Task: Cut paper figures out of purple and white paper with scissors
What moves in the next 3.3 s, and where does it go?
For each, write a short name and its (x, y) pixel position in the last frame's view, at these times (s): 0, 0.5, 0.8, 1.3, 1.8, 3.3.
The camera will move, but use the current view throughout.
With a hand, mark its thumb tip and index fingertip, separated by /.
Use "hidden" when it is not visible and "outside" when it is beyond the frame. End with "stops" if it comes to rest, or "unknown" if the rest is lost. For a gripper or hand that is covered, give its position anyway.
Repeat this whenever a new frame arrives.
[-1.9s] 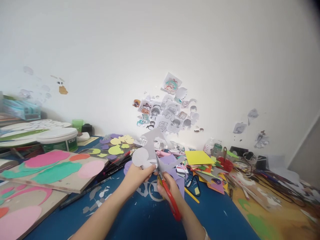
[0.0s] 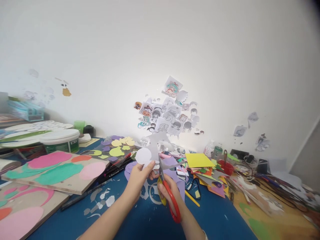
left hand: (156, 161)/(156, 171) (158, 165)/(157, 175) (157, 164)/(154, 174) (158, 165)/(158, 169) (158, 166)/(156, 170) (154, 170)/(150, 175)
right hand: (159, 183)/(155, 177) (161, 183)/(155, 177) (159, 183)/(155, 178) (160, 184)/(154, 175) (160, 185)/(155, 176) (158, 190)/(153, 181)

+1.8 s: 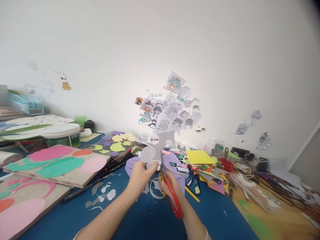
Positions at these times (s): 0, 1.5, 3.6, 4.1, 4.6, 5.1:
white paper figure: (151, 156) (151, 157) (154, 159) (154, 159) (155, 160) (154, 163)
left hand: (159, 162)/(157, 165) (155, 166)/(151, 170) (156, 165)/(151, 172) (156, 165)/(150, 171) (154, 166)/(152, 171) (153, 170)/(150, 174)
right hand: (161, 180)/(156, 172) (159, 186)/(154, 177) (155, 187)/(154, 177) (156, 187)/(154, 176) (155, 187)/(154, 182) (154, 191)/(154, 182)

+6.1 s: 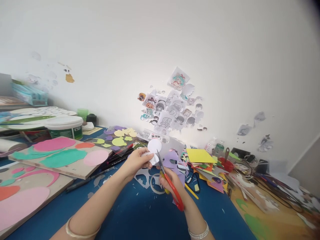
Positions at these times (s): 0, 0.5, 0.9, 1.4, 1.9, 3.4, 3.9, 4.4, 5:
white paper figure: (154, 151) (159, 161) (160, 163) (161, 163) (162, 164) (158, 166) (157, 169) (156, 171) (156, 168)
left hand: (157, 155)/(155, 157) (165, 162)/(163, 160) (164, 161)/(162, 171) (162, 158)/(159, 168) (163, 159)/(162, 166) (163, 159)/(160, 166) (161, 162)/(158, 169) (160, 166)/(156, 172) (163, 157)/(161, 164)

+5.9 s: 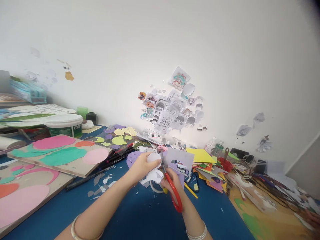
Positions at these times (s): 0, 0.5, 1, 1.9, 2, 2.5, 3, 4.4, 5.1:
red and yellow handled scissors: (170, 181) (169, 180) (168, 180) (169, 178) (169, 174) (174, 171) (178, 168) (167, 177) (168, 177)
white paper figure: (154, 167) (154, 168) (152, 170) (152, 171) (152, 168) (159, 167) (164, 159) (155, 144) (158, 147)
left hand: (162, 160)/(160, 163) (162, 162)/(159, 164) (158, 166)/(156, 168) (159, 165)/(159, 167) (158, 160)/(159, 162) (163, 164)/(163, 162) (169, 165)/(166, 170) (157, 153)/(156, 152) (158, 155)/(156, 151)
right hand: (157, 179)/(157, 170) (158, 179)/(156, 169) (158, 181)/(155, 168) (160, 174)/(159, 170) (162, 173)/(161, 166) (164, 170)/(166, 159) (170, 164)/(172, 157) (159, 179)/(157, 167) (160, 178)/(158, 167)

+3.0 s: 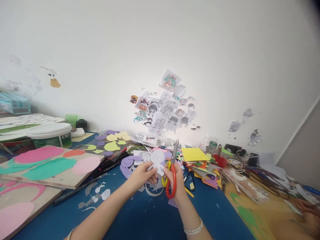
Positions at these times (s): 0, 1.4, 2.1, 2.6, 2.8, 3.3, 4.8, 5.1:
red and yellow handled scissors: (172, 170) (161, 179) stops
white paper figure: (158, 162) (146, 148) (150, 150) (150, 150) stops
left hand: (161, 167)/(159, 172) (149, 156)/(148, 155) (151, 159)/(148, 155) (151, 159)/(146, 154) (151, 159)/(146, 155) (151, 159)/(147, 155) (154, 160)/(149, 157) (154, 160)/(149, 156)
right hand: (163, 166)/(166, 159) (153, 182)/(152, 171) (153, 182)/(152, 170) (153, 183)/(152, 172) (154, 182)/(152, 173) (152, 182)/(150, 171) (154, 177)/(150, 168) (154, 177)/(151, 169)

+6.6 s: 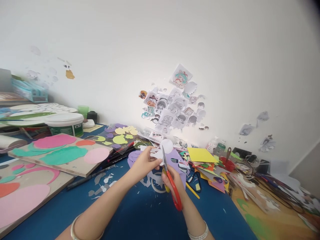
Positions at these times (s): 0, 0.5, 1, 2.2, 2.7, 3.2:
left hand: (163, 159)/(160, 152) (162, 153)/(158, 164) (164, 156)/(160, 164) (159, 157)/(155, 164) (160, 158)/(157, 166) (161, 158)/(160, 167)

